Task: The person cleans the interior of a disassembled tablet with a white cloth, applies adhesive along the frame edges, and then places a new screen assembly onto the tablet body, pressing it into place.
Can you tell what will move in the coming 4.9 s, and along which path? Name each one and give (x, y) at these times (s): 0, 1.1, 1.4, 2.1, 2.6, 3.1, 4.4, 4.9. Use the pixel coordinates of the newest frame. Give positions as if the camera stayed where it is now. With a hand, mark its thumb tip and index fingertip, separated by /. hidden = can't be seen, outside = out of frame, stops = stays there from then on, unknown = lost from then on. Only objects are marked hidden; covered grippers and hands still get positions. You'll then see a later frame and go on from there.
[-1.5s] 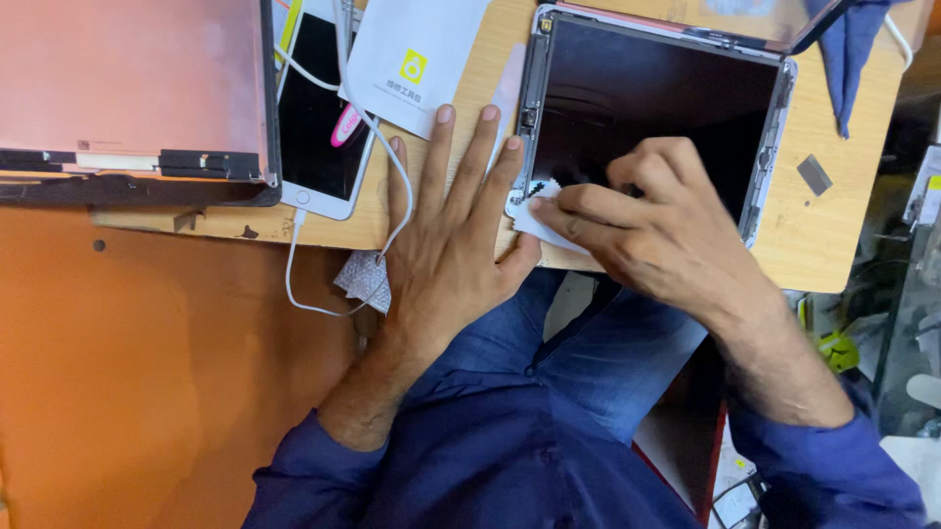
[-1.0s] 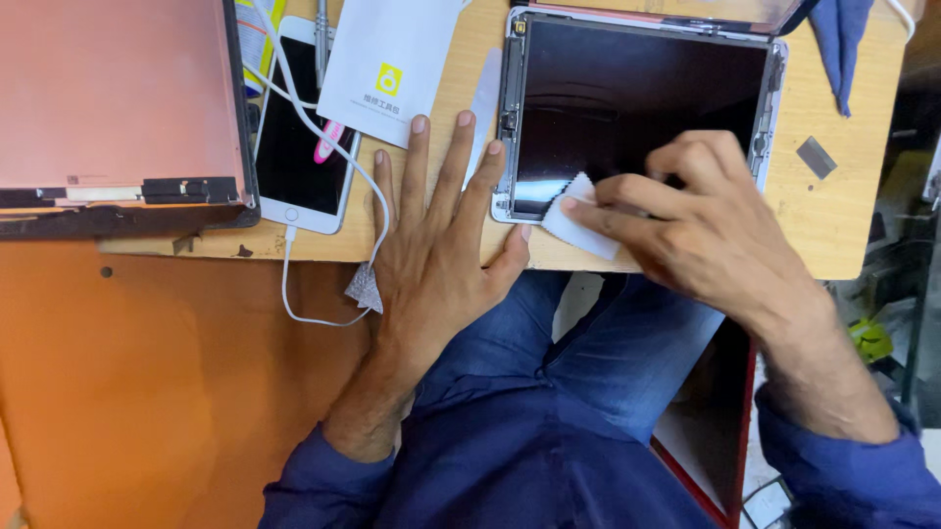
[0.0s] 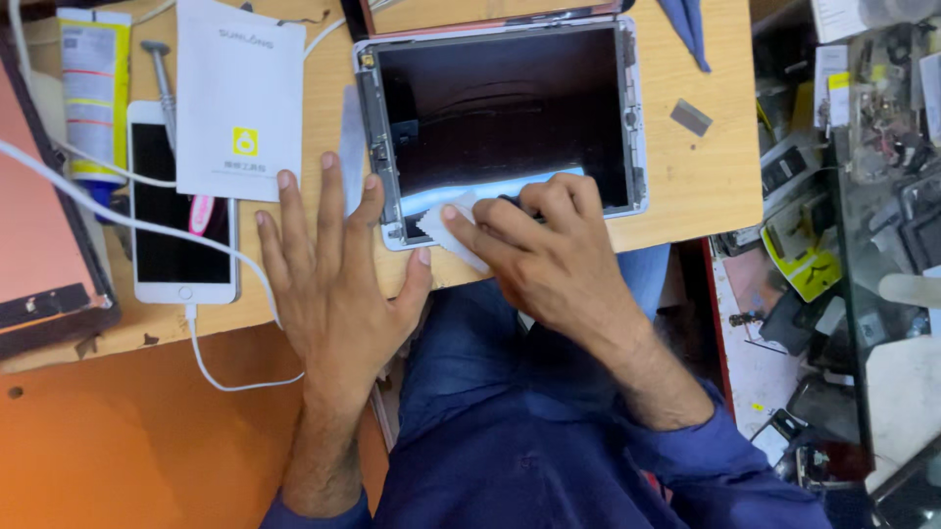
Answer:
small white cleaning cloth: (454, 229) (614, 136) (603, 80) (599, 66) (610, 68) (514, 77) (564, 247) (771, 148)
left hand: (421, 249)/(373, 177) (427, 249)/(372, 184) (423, 250)/(368, 184) (422, 250)/(363, 181) (419, 251)/(364, 186) (418, 254)/(361, 186) (419, 263)/(356, 193) (429, 264)/(325, 178)
right hand: (491, 248)/(459, 213) (625, 173)/(579, 127) (608, 114)/(568, 76) (631, 95)/(603, 64) (638, 79)/(608, 48) (545, 86)/(508, 52) (610, 257)/(574, 225) (792, 155)/(783, 131)

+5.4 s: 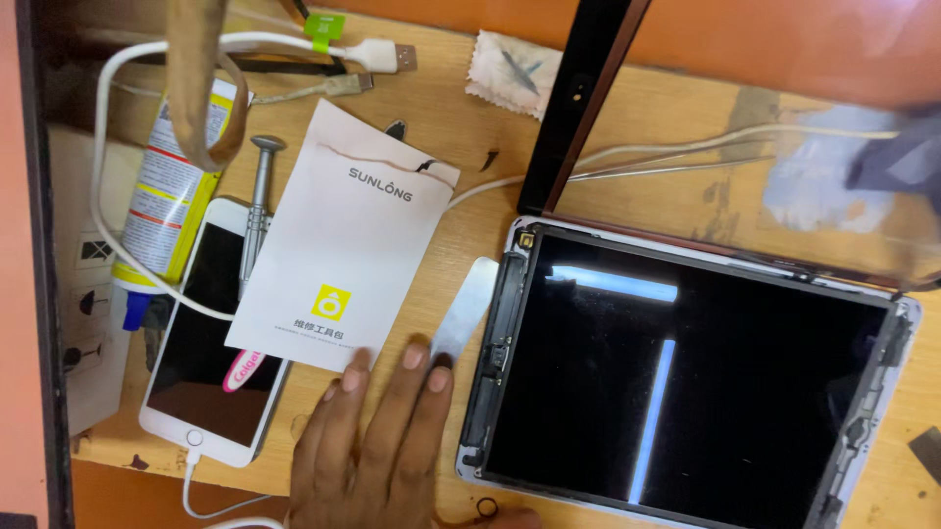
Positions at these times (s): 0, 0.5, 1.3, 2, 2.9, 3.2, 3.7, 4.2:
small white cleaning cloth: outside outside outside (503, 485) (517, 467) (519, 471) stops
needle-tip squeeze bottle: outside outside outside outside (883, 495) outside outside outside
left hand: (536, 514)/(429, 373) (534, 481)/(447, 372) outside (494, 473)/(515, 469) (508, 452)/(516, 460) (511, 455)/(517, 464) (511, 458)/(515, 469) (516, 467)/(520, 476)

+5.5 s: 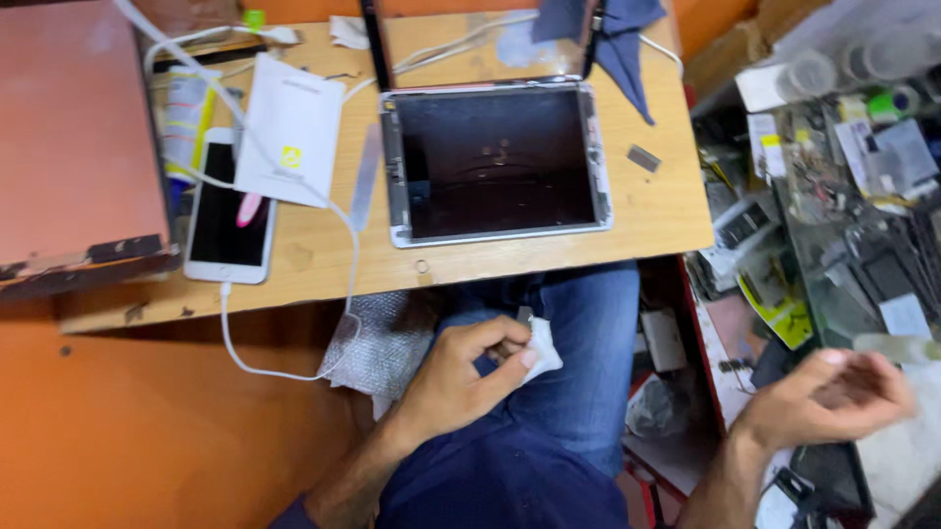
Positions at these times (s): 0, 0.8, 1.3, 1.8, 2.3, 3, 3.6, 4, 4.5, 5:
small white cleaning cloth: (540, 347) (521, 164) (446, 142) (483, 154) (445, 196) (411, 170) (559, 177) (561, 191) (561, 184) (451, 171)
left hand: (526, 357)/(528, 348) (411, 228)/(361, 183) (439, 247)/(360, 173) (436, 243)/(367, 180) (435, 240)/(370, 182) (434, 244)/(370, 188) (436, 243)/(372, 197) (434, 241)/(372, 191) stops
right hand: (832, 351)/(869, 366) (517, 204)/(517, 157) (451, 197)/(451, 159) (476, 198)/(472, 140) (463, 236)/(468, 161) (428, 226)/(432, 148) (547, 231)/(558, 169) (532, 241)/(556, 178) (535, 226)/(554, 165) (442, 224)/(464, 149)

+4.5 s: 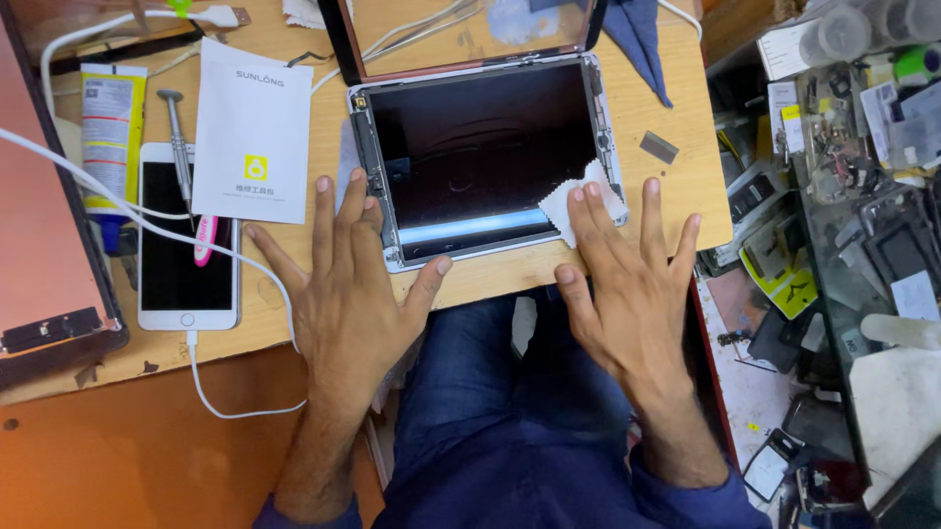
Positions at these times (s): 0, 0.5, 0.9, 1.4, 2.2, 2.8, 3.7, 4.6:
small white cleaning cloth: (582, 203) (459, 192) (558, 121) (561, 104) (586, 179) (585, 203) (427, 230) (564, 216)
right hand: (555, 251)/(573, 180) (452, 253)/(472, 165) (532, 184)/(548, 113) (534, 163)/(555, 102) (574, 226)/(578, 169) (563, 271)/(574, 196) (463, 294)/(429, 232) (565, 287)/(544, 216)

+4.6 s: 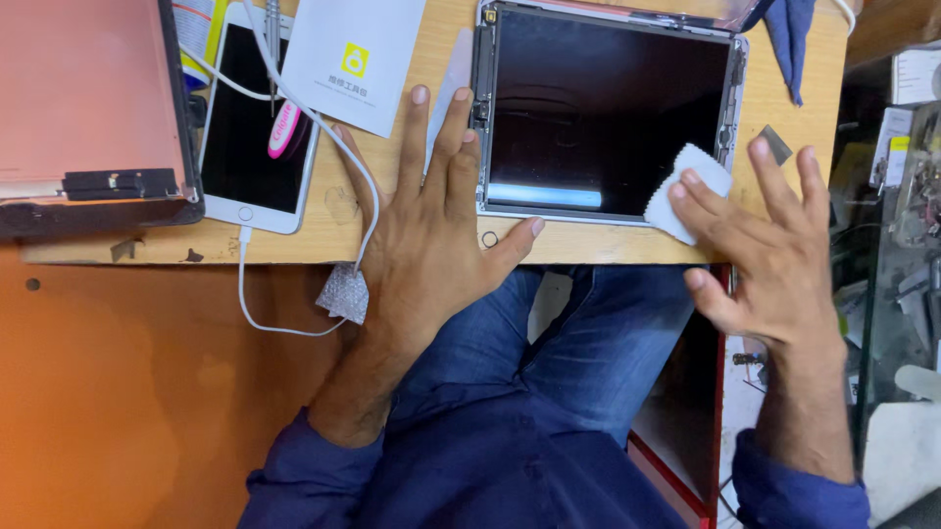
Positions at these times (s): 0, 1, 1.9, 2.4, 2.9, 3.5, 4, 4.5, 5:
small white cleaning cloth: (687, 193) (519, 144) (682, 71) (725, 72) (712, 117) (717, 186) (717, 194) (654, 182) (613, 171)
left hand: (535, 226)/(466, 132) (511, 218)/(467, 130) (532, 224)/(468, 132) (535, 221)/(471, 137) stops
right hand: (668, 266)/(659, 189) (482, 209)/(509, 124) (641, 97)/(662, 52) (698, 96)/(702, 50) (683, 150)/(702, 97) (693, 254)/(694, 180) (712, 246)/(691, 181) (666, 239)/(630, 175) (646, 231)/(607, 170)

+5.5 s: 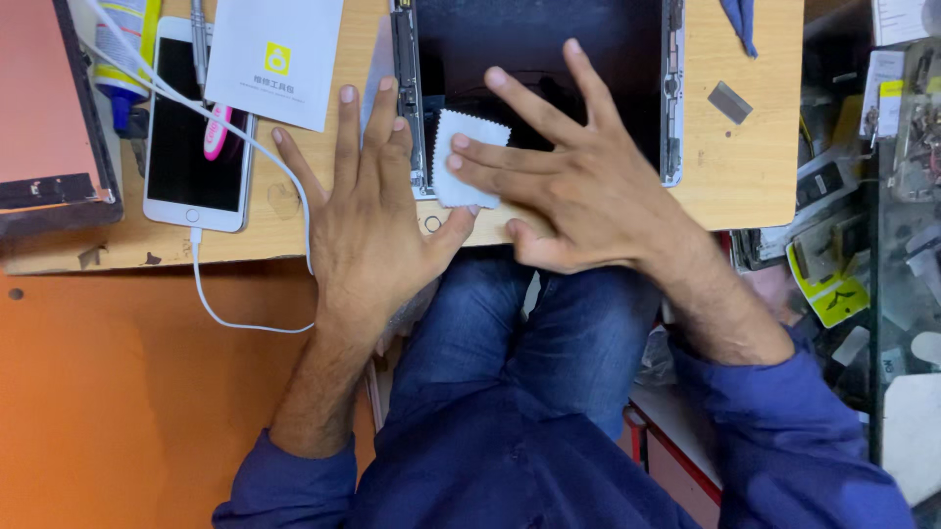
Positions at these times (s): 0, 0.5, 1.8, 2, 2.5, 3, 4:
small white cleaning cloth: (469, 159) (517, 151) (616, 105) (599, 119) (554, 168) (573, 139) (490, 147)
left hand: (473, 204)/(393, 129) (476, 199)/(395, 124) (471, 195)/(396, 128) (470, 198)/(397, 128) (468, 195)/(396, 123) (469, 195)/(391, 123) (468, 190)/(403, 108)
right hand: (528, 224)/(475, 170) (576, 214)/(529, 166) (628, 179)/(591, 137) (634, 177)/(591, 132) (606, 183)/(572, 141) (623, 178)/(581, 130) (522, 194)/(486, 125)

